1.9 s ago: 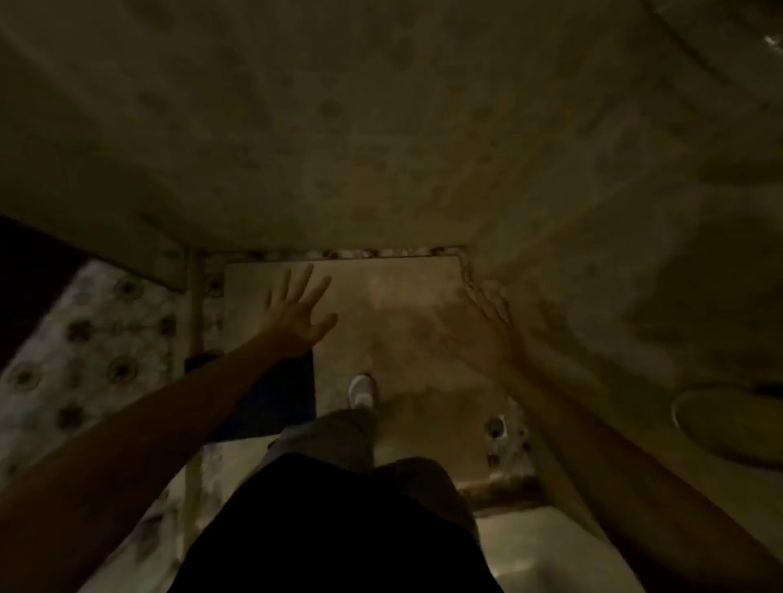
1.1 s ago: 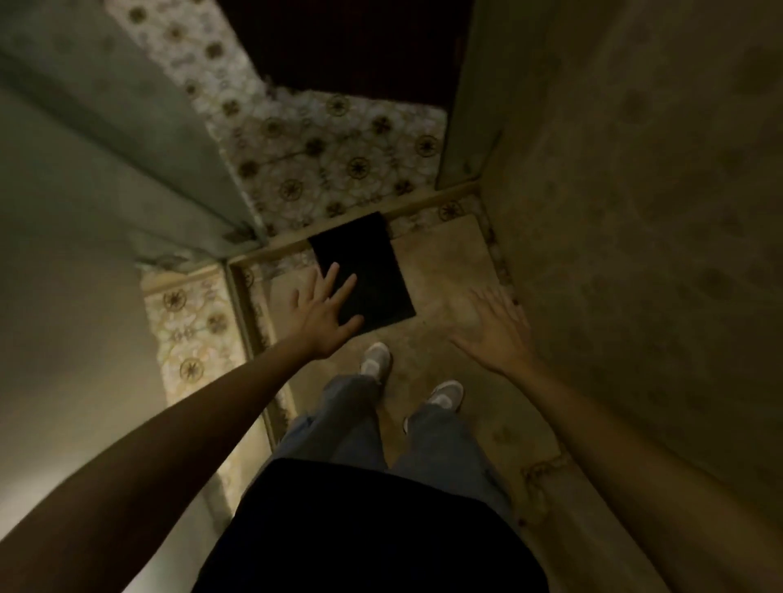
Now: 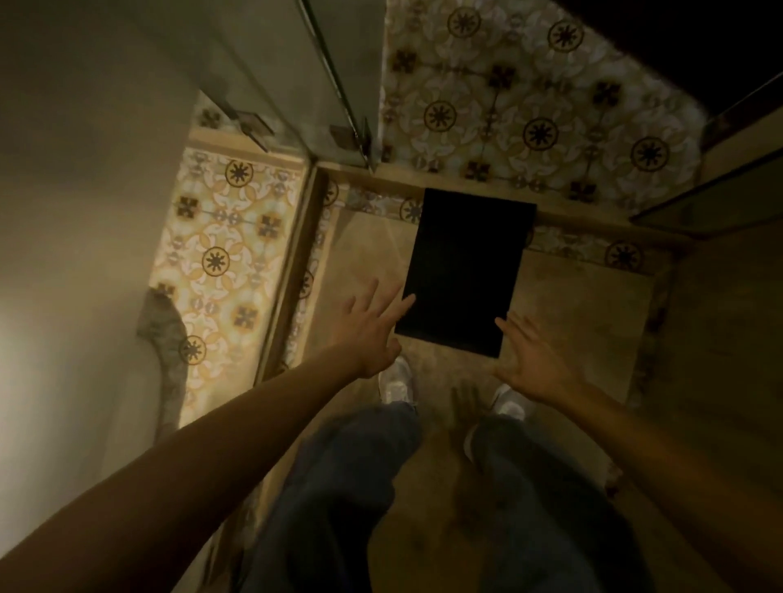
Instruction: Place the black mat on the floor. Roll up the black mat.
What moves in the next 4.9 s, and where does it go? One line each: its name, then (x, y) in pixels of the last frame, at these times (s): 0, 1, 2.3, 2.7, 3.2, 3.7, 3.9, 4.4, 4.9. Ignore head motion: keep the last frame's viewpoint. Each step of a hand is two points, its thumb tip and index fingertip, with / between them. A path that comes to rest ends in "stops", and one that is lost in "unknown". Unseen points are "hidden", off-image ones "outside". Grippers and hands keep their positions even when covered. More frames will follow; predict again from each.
left hand: (400, 342)/(410, 292) (421, 340)/(429, 325) (426, 349)/(439, 328) (436, 342)/(439, 326) (441, 320)/(445, 315) (446, 310)/(437, 309) (446, 322)/(439, 308) (453, 312)/(441, 303) (454, 306)/(442, 298)
right hand: (491, 369)/(502, 315) (477, 353)/(474, 341) (477, 343)/(478, 337) (470, 341)/(475, 330) (475, 319)/(478, 314) (480, 303)/(485, 311) (485, 296)/(490, 305) (473, 312)/(484, 311) (476, 306)/(483, 308)

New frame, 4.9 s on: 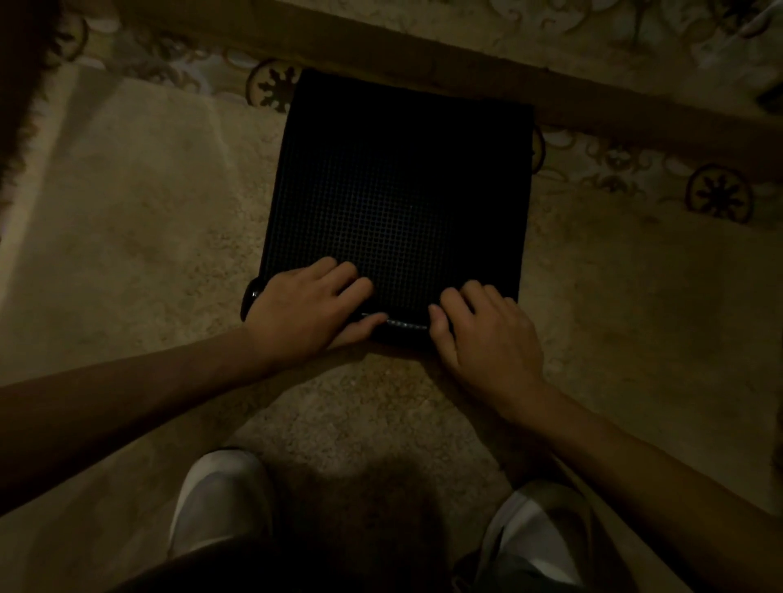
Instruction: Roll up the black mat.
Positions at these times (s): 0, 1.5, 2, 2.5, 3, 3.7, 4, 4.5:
black rubber mat: (399, 213) (378, 234) (377, 224) (381, 210) (380, 201) (386, 173) (385, 163) (389, 140)
left hand: (380, 306)/(352, 288) (366, 322)/(337, 309) (366, 274)/(341, 283) (374, 238)/(341, 234) (367, 234)/(346, 210) (377, 165)/(345, 155) (372, 129)/(341, 140) (387, 107)/(339, 112)
right hand: (438, 305)/(453, 311) (422, 276)/(440, 300) (410, 272)/(428, 273) (416, 243)/(431, 231) (420, 193)/(433, 206) (434, 135)/(445, 155) (432, 145)/(446, 137) (406, 88)/(434, 106)

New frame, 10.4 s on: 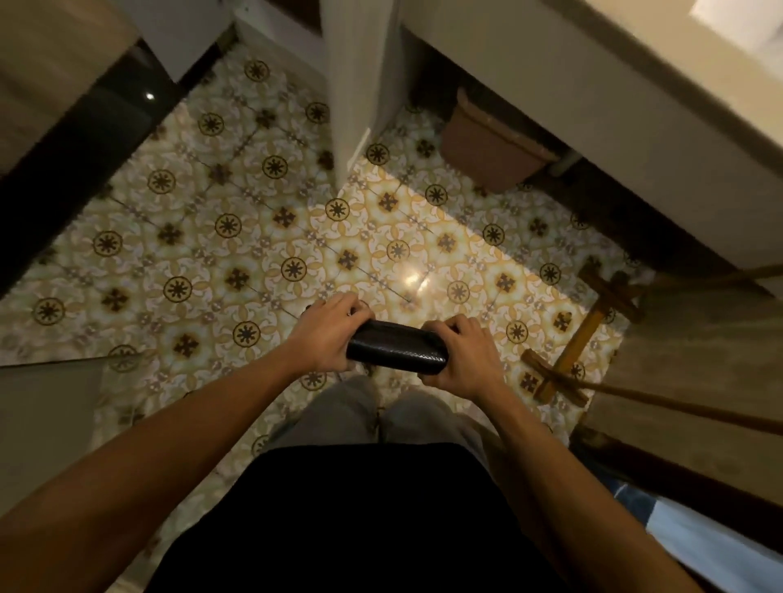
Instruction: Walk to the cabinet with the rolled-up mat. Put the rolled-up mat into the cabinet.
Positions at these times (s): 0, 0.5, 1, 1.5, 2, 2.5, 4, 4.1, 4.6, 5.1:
black rubber mat: (395, 346) (267, 201) (182, 47) outside outside (260, 39) (283, 24) (284, 23) (278, 19) (275, 21)
left hand: (359, 367)/(367, 321) (233, 228)/(234, 194) (147, 65)/(152, 35) outside outside (240, 38)/(253, 25) (264, 24)/outside (261, 21)/outside (247, 16)/outside (259, 30)/outside
right hand: (421, 378)/(425, 333) (298, 220)/(296, 184) (213, 66)/(215, 36) outside outside (264, 51)/(278, 41) (291, 27)/(302, 17) (292, 39)/(303, 16) (290, 41)/(298, 16) (282, 47)/(293, 10)

